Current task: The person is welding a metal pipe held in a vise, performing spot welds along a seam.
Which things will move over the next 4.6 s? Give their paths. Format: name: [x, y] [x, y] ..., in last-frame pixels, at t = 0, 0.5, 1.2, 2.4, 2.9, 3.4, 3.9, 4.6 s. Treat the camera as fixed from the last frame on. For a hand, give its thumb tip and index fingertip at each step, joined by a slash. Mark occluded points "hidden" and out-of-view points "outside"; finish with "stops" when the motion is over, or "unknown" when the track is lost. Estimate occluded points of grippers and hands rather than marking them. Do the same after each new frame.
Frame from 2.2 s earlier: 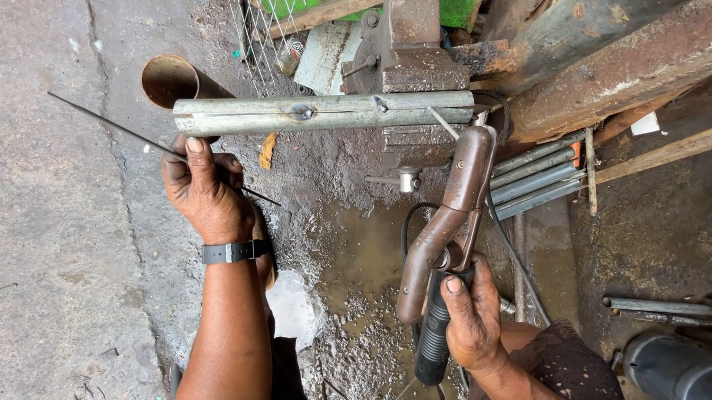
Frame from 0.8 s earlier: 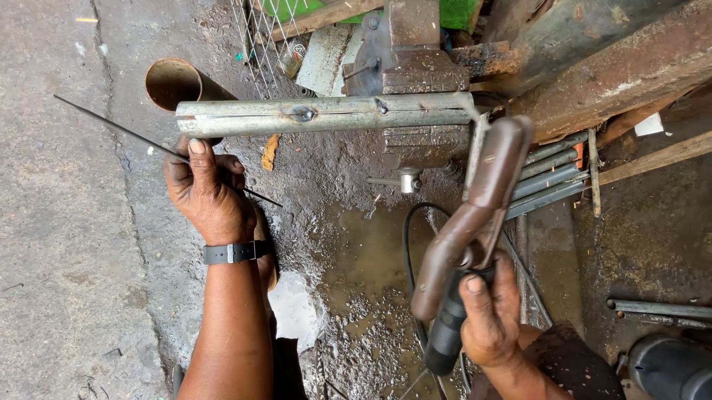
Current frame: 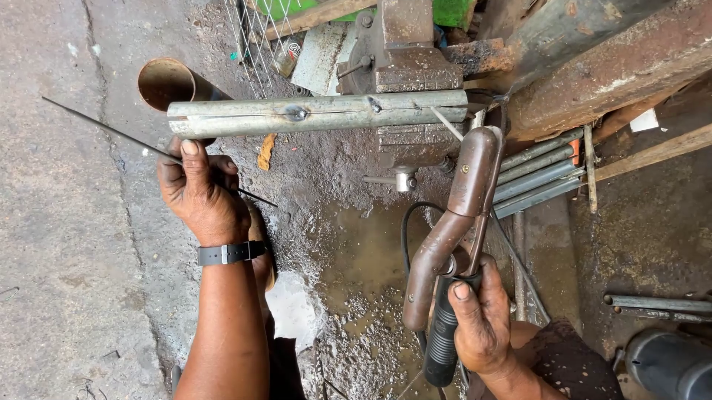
welding electrode holder with black grip: [456, 256] [454, 255] [453, 255] [454, 254] [449, 253] [448, 253] [482, 248] [436, 268]
right hand: [462, 287]/[455, 254] [457, 287]/[447, 252] [453, 285]/[445, 253] [459, 287]/[452, 249] [451, 283]/[442, 253] [451, 281]/[445, 241] [477, 292]/[470, 253] [426, 316]/[426, 272]

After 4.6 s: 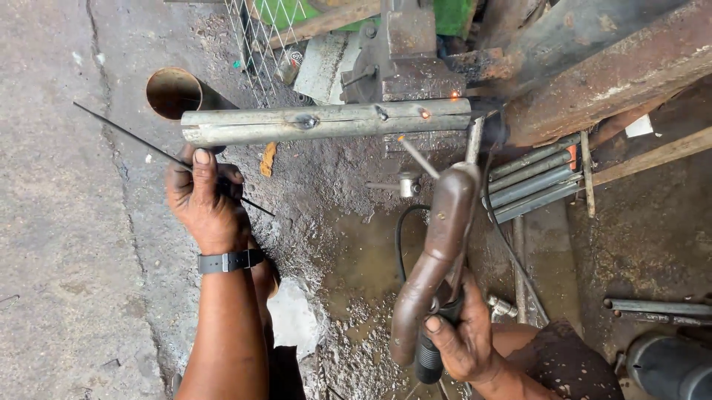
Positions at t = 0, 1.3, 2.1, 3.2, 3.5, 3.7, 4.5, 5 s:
long thin welding rod: [174, 159] [151, 174] [161, 175] [166, 178] [153, 182] [142, 181] [151, 172] [194, 140]
welding electrode holder with black grip: [441, 272] [331, 269] [303, 216] [326, 208] [296, 192] [288, 183] [273, 197] [273, 197]
left hand: [202, 155]/[197, 149] [168, 168]/[171, 155] [181, 170]/[186, 160] [182, 172]/[187, 163] [169, 177]/[177, 167] [158, 177]/[168, 165] [171, 174]/[179, 156] [221, 147]/[205, 113]
right hand: [432, 320]/[431, 276] [354, 290]/[361, 252] [324, 246]/[335, 231] [342, 250]/[354, 224] [319, 225]/[336, 198] [315, 222]/[329, 194] [320, 243]/[329, 225] [418, 201]/[423, 188]

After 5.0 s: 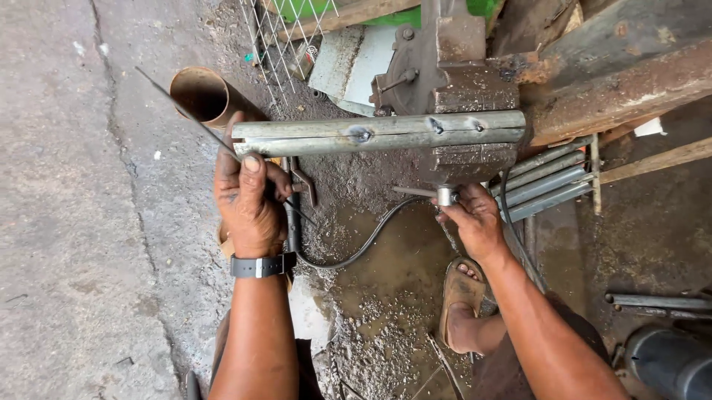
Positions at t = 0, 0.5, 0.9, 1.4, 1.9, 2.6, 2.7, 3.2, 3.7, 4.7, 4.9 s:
galvanized steel pipe with welded seam: [378, 133] [377, 132] [375, 131] [377, 129] [381, 132] [277, 169] [299, 170] [332, 212] [342, 216] [317, 141] [318, 142]
long thin welding rod: [225, 147] [220, 134] [220, 131] [235, 134] [234, 134] [237, 199] [256, 199] hidden hidden [218, 173] [218, 173]
steel vise handle: [428, 193] [430, 191] [453, 194] [466, 197] [449, 193] stops
left hand: [254, 155]/[235, 117] [251, 145]/[242, 116] [259, 144]/[249, 117] [267, 141]/[256, 114] [272, 141]/[261, 117] [169, 150]/[204, 143] [202, 148]/[230, 147] [302, 163]/[313, 171] [296, 158]/[312, 168] [203, 147]/[204, 137] [204, 146]/[205, 138]
right hand: [440, 204]/[444, 191] [440, 199]/[454, 195] [484, 194]/[485, 196] [529, 189]/[508, 200] [357, 230]/[365, 188] [380, 235]/[384, 169] [380, 233]/[396, 156] [345, 284]/[368, 225] [363, 280]/[378, 227] [428, 220]/[426, 218] [426, 216]/[437, 211]

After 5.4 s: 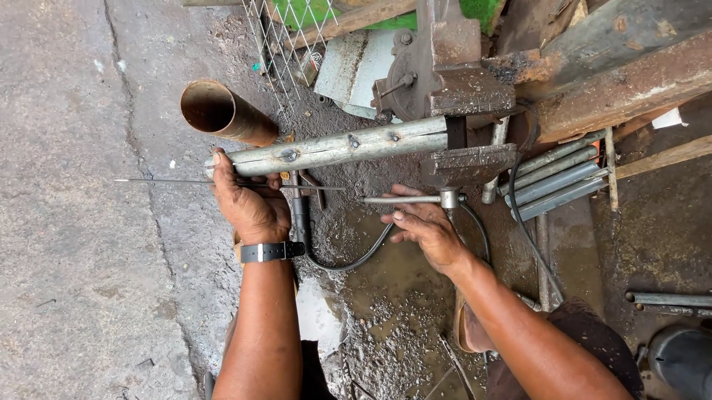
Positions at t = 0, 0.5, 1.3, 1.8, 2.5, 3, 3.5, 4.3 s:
galvanized steel pipe with welded seam: [327, 150] [327, 149] [321, 146] [318, 145] [307, 148] [307, 149] [291, 147] [351, 225]
long thin welding rod: [231, 183] [228, 181] [214, 178] [211, 178] [183, 181] [184, 183] [168, 186] [332, 269]
steel vise handle: [409, 200] [446, 210] [494, 200] [496, 192] [488, 190] [487, 188] [437, 195] [437, 195]
left hand: [218, 155]/[222, 149] [214, 149]/[222, 149] [205, 151]/[211, 156] [202, 152]/[204, 150] [186, 156]/[183, 144] [187, 155]/[181, 146] [153, 152]/[164, 157] [315, 177]/[320, 193]
right hand: [392, 214]/[391, 188] [418, 253]/[416, 191] [508, 203]/[513, 190] [533, 189]/[526, 170] [534, 172]/[515, 154] [527, 147]/[521, 144] [354, 261]/[348, 199] [362, 276]/[389, 222]

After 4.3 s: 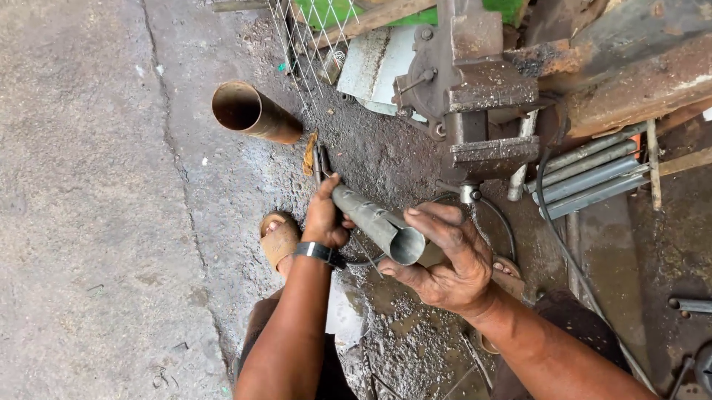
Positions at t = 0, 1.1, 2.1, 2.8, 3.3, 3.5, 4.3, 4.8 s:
galvanized steel pipe with welded seam: [374, 220] [365, 170] [334, 148] [316, 149] [314, 150] [301, 157] [343, 144] [335, 143]
long thin welding rod: [354, 262] [313, 193] [218, 178] [199, 181] [198, 181] [192, 186] [220, 168] [217, 166]
steel vise handle: [459, 190] hidden [522, 187] [524, 191] [468, 196] [470, 196] [516, 211] [469, 198]
left hand: [339, 172]/[344, 188] [285, 154]/[297, 162] [223, 149]/[221, 157] [211, 159]/[177, 176] [210, 162]/[179, 179] [199, 166]/[171, 181] [236, 142]/[226, 147] [234, 139]/[222, 147]
right hand: [382, 268]/[410, 216] [444, 216]/[458, 180] [537, 184]/[530, 170] [535, 183]/[522, 176] [416, 222]/[433, 177] [451, 203]/[452, 202] [495, 212]/[495, 206] [464, 197]/[460, 191]

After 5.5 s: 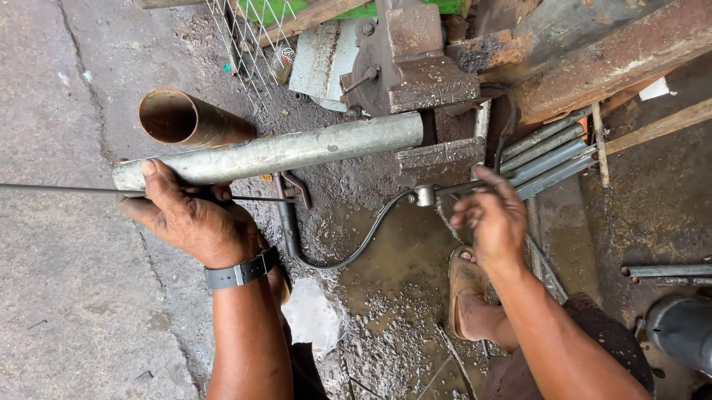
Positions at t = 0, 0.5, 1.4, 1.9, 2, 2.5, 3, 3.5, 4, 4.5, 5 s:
galvanized steel pipe with welded seam: [269, 154] [270, 153] [274, 145] [289, 145] [279, 145] [276, 148] [288, 152] [289, 153] [290, 148] [294, 144] [300, 149]
long thin welding rod: [142, 193] [141, 193] [144, 181] [141, 179] [135, 182] [121, 184] [128, 185] [128, 185] [131, 181] [148, 175] [160, 179]
steel vise handle: [458, 188] [374, 205] [404, 201] [413, 203] [413, 203] [413, 196] [444, 192] [422, 185] [412, 187] [420, 187] [472, 200]
left hand: [146, 168]/[141, 177] [146, 168]/[151, 184] [156, 157]/[129, 175] [170, 156]/[143, 160] [162, 160]/[130, 180] [155, 163]/[120, 165] [171, 165]/[154, 168] [177, 167]/[153, 167] [176, 163]/[150, 161] [187, 157]/[149, 155] [193, 160]/[166, 158]
right hand: [475, 197]/[475, 168] [375, 252]/[377, 192] [381, 237]/[389, 226] [562, 126]/[554, 134] [636, 124]/[632, 106] [390, 212]/[397, 183] [468, 207]/[465, 184] [395, 190]/[392, 174] [431, 185]/[422, 175] [431, 194]/[454, 197] [513, 192]/[527, 191]

